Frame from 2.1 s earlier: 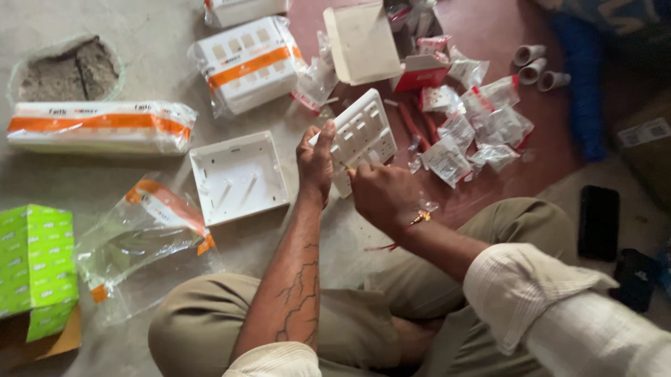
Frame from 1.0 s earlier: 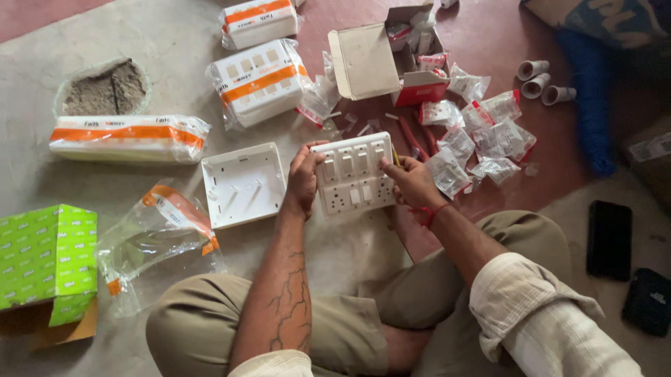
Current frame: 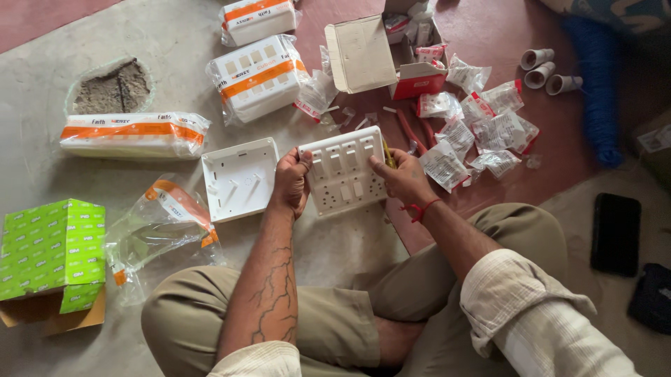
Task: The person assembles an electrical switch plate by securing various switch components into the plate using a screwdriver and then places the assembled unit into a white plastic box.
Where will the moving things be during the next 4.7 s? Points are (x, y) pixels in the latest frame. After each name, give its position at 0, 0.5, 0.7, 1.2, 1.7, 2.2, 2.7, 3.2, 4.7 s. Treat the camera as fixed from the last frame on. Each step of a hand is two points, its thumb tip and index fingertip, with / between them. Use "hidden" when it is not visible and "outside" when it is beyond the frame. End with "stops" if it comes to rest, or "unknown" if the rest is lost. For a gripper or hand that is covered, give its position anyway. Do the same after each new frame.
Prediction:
white switch plate: (344, 172) (348, 166) (350, 166) (356, 159) (369, 164) (366, 163) (348, 160) stops
small yellow screwdriver: (388, 156) (359, 170) (358, 171) (364, 175) (371, 171) (367, 171) (347, 159) (338, 152) (344, 156)
left hand: (309, 150)/(316, 148) (308, 144)/(318, 147) (312, 146)/(322, 148) (324, 148)/(331, 149) (345, 155)/(350, 148) (344, 156)/(350, 152) (322, 157)/(327, 156) (315, 147)/(321, 146) (320, 144)/(326, 141)
right hand: (373, 158)/(373, 159) (348, 172)/(354, 160) (350, 173)/(356, 162) (358, 177)/(363, 165) (373, 173)/(373, 180) (377, 193)/(378, 170) (348, 162)/(349, 162) (337, 151)/(342, 153) (336, 158)/(343, 140)

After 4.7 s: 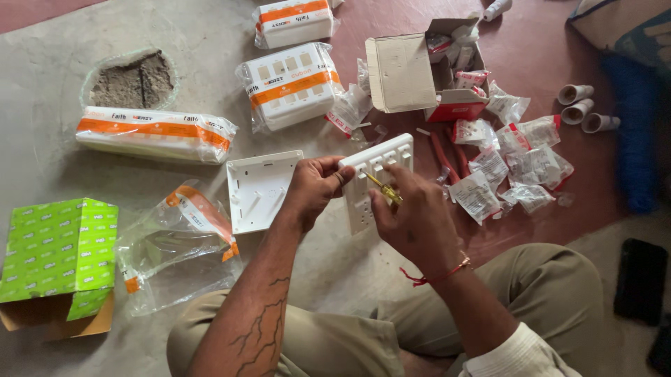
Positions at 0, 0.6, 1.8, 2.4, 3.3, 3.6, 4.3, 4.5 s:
white switch plate: (377, 181) (370, 179) (368, 178) (362, 183) (359, 184) (360, 186) (356, 180) (354, 182)
small yellow screwdriver: (385, 190) (379, 205) (374, 208) (370, 214) (359, 203) (355, 210) (384, 207) (363, 204)
left hand: (353, 168)/(358, 164) (339, 161)/(344, 165) (345, 159)/(335, 159) (340, 165)/(331, 167) (342, 170)/(328, 165) (341, 169)/(328, 168) (334, 174)/(326, 168) (328, 178)/(323, 169)
right hand: (376, 191)/(385, 173) (374, 206)/(376, 196) (376, 198)/(372, 212) (368, 201)/(367, 215) (363, 199)/(373, 205) (364, 224)/(372, 224) (378, 209)/(389, 207) (347, 202)/(361, 193)

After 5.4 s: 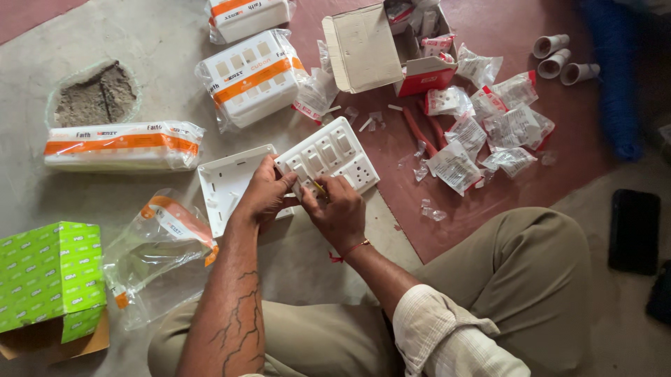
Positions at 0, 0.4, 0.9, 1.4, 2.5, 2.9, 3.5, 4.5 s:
small yellow screwdriver: (320, 188) (325, 189) (327, 188) (323, 182) (326, 183) (327, 184) (327, 187) (343, 163)
left hand: (295, 173)/(292, 161) (295, 172)/(291, 161) (289, 149)/(299, 161) (293, 154)/(295, 160) (288, 154)/(297, 159) (288, 154)/(301, 159) (289, 154)/(297, 153) (305, 165)/(309, 151)
right hand: (304, 189)/(318, 182) (303, 193)/(321, 177) (303, 189)/(318, 172) (303, 187)/(332, 149) (308, 188)/(319, 174) (308, 188)/(319, 175) (309, 188)/(320, 175) (338, 174)/(345, 149)

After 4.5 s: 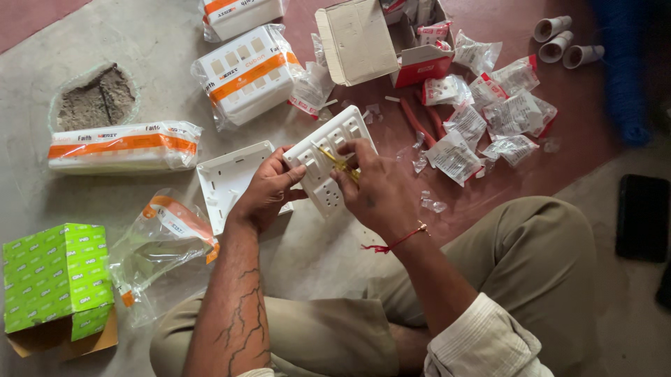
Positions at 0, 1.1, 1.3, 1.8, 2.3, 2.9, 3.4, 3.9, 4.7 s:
small yellow screwdriver: (340, 163) (319, 173) (323, 172) (311, 173) (309, 178) (311, 183) (308, 183) (309, 187) (325, 193)
right hand: (335, 174)/(341, 148) (320, 184)/(328, 171) (312, 178)/(330, 174) (303, 178)/(322, 173) (315, 192)/(321, 183) (321, 200)/(317, 184) (316, 198)/(312, 183) (314, 203)/(315, 187) (314, 195)/(328, 192)

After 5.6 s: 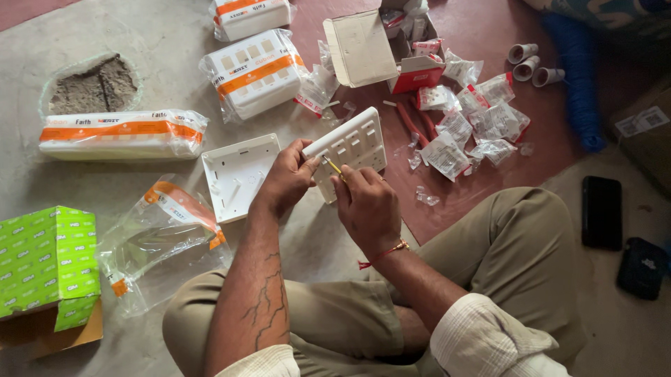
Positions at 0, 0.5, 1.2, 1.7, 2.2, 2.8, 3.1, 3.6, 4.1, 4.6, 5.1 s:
small yellow screwdriver: (337, 171) (336, 170) (334, 167) (334, 168) (331, 166) (335, 169) (331, 166) (347, 167) (366, 181) (365, 184) (354, 184)
left hand: (320, 158)/(321, 151) (318, 156)/(319, 151) (319, 161)/(319, 152) (317, 160)/(316, 149) (314, 161)/(314, 150) (317, 157)/(315, 146) (314, 158)/(315, 144) (318, 171)/(316, 141) (323, 169)/(310, 139) (324, 171)/(308, 140) (329, 171)/(312, 141)
right hand: (334, 179)/(342, 168) (334, 178)/(342, 168) (328, 181)/(338, 175) (329, 178)/(345, 186) (330, 173)/(336, 180) (331, 171)/(340, 173) (330, 169)/(337, 176) (348, 169)/(354, 172) (373, 185)/(374, 186) (371, 187)/(372, 188) (345, 185)/(352, 175)

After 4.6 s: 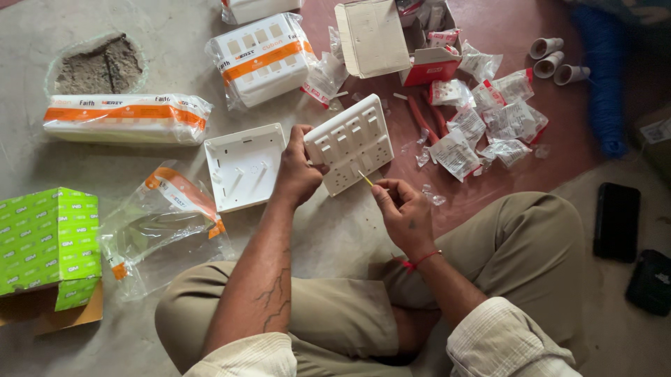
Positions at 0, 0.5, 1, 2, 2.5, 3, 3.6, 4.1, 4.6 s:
small yellow screwdriver: (370, 183) (358, 184) (349, 163) (339, 153) (347, 152) (343, 154) (357, 168) (353, 179) (354, 178)
left hand: (328, 167)/(314, 134) (334, 168)/(317, 135) (342, 166)/(321, 130) (342, 156)/(323, 129) (348, 155)/(337, 127) (347, 155)/(335, 129) (339, 160)/(328, 125) (333, 163)/(324, 132) (336, 162)/(322, 136)
right hand: (375, 187)/(377, 187) (348, 184)/(357, 175) (341, 165)/(351, 155) (335, 164)/(352, 170) (344, 157)/(358, 165) (338, 162)/(352, 172) (353, 168)/(369, 167) (350, 180)/(351, 170) (349, 181)/(352, 172)

